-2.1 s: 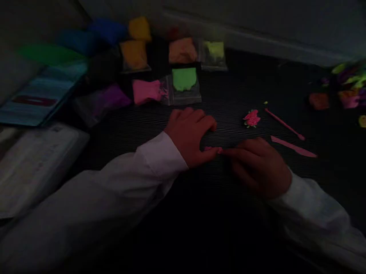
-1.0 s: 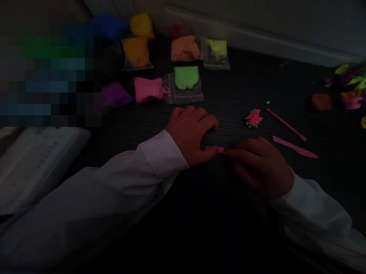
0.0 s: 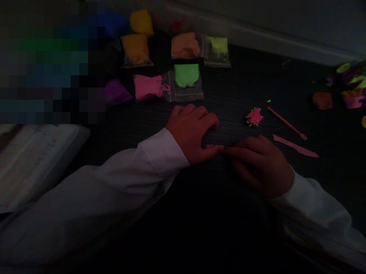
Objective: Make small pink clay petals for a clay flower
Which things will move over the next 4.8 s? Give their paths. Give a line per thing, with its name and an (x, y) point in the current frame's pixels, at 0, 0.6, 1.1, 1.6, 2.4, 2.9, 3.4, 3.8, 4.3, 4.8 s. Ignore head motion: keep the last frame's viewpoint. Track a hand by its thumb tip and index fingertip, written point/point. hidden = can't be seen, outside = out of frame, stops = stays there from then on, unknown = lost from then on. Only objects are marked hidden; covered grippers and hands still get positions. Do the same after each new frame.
left hand: (220, 147)/(214, 129) (220, 147)/(215, 129) (219, 146)/(215, 129) (216, 142)/(215, 128) (213, 141)/(214, 128) (214, 142)/(215, 129) (213, 141)/(215, 129) (214, 140)/(215, 129) (210, 136)/(215, 127) (209, 135)/(214, 128)

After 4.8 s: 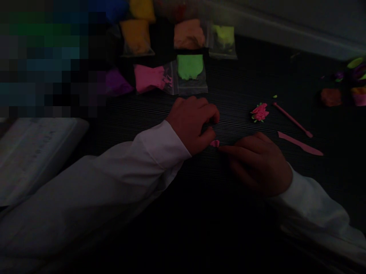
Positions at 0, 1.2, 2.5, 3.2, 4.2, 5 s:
small pink clay piece: (216, 143) (215, 142) (215, 142) (213, 141) (205, 139) (203, 139)
left hand: (212, 130)/(217, 123) (216, 132)/(217, 123) (214, 143)/(218, 125) (212, 142)/(218, 128) (206, 125)/(219, 115) (204, 114)/(217, 107)
right hand: (233, 161)/(221, 150) (230, 161)/(218, 148) (229, 161)/(217, 147) (228, 161)/(215, 147) (218, 162)/(205, 149) (211, 144)/(207, 140)

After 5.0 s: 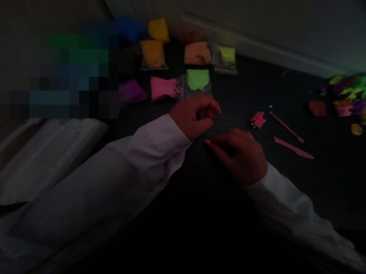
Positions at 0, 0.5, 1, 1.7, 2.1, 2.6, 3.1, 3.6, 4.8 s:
small pink clay piece: (208, 142) (243, 156) (250, 157) (250, 154) (256, 153) (257, 147) (246, 126) (242, 120) (239, 119)
left hand: (209, 121)/(220, 115) (209, 120)/(220, 114) (210, 122)/(220, 114) (211, 122)/(221, 114) (210, 122)/(221, 115) (212, 121)/(221, 114) (236, 142)/(244, 123) (237, 133)/(242, 117) (235, 128)/(239, 120)
right hand: (215, 146)/(211, 143) (241, 160)/(240, 156) (248, 161)/(250, 156) (247, 161)/(252, 152) (254, 156)/(252, 153) (258, 149)/(252, 150) (255, 129)/(246, 130) (254, 124)/(245, 125) (248, 126)/(243, 125)

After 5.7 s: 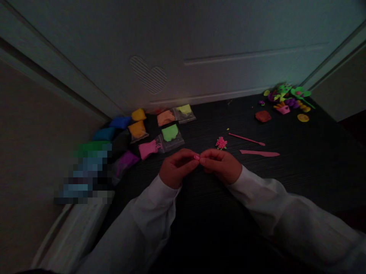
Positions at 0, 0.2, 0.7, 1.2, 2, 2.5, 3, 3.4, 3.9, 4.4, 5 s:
small pink clay piece: (197, 157) (195, 156) (201, 167) (199, 169) hidden hidden hidden hidden hidden hidden hidden
left hand: (197, 164)/(198, 158) (197, 164)/(196, 157) (202, 175)/(203, 169) (200, 175)/(202, 171) unknown
right hand: (201, 161)/(201, 161) (204, 161)/(202, 157) (202, 176)/(195, 162) (215, 159)/(207, 148) unknown

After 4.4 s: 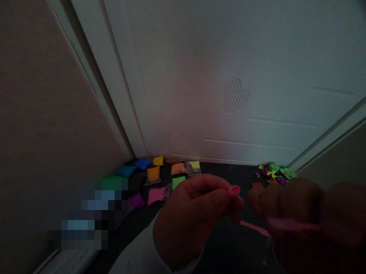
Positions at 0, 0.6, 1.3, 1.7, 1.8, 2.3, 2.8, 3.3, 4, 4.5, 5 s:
small pink clay piece: (234, 191) (243, 199) (244, 200) (243, 196) (242, 195) (240, 195) (243, 196) (234, 189) (237, 191) (235, 192) (231, 185)
left hand: (227, 193)/(231, 196) (235, 204)/(235, 200) (233, 205)/(237, 200) (233, 201)/(236, 196) (233, 199)/(236, 196) (235, 197)/(237, 198) (238, 200)/(237, 196) (230, 192)/(230, 191) (231, 195)/(235, 194) (233, 191)/(245, 183) (225, 185)/(239, 186)

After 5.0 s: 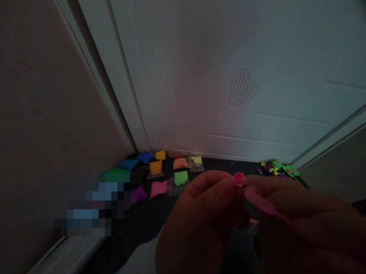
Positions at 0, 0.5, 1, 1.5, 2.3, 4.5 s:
small pink clay piece: (238, 180) (243, 188) (245, 190) (241, 192) (239, 213) (241, 194)
left hand: (233, 180)/(247, 182) (233, 194)/(236, 188) (234, 196)/(234, 186) (236, 194)/(240, 194) (233, 214)/(226, 206) (231, 199)/(231, 189)

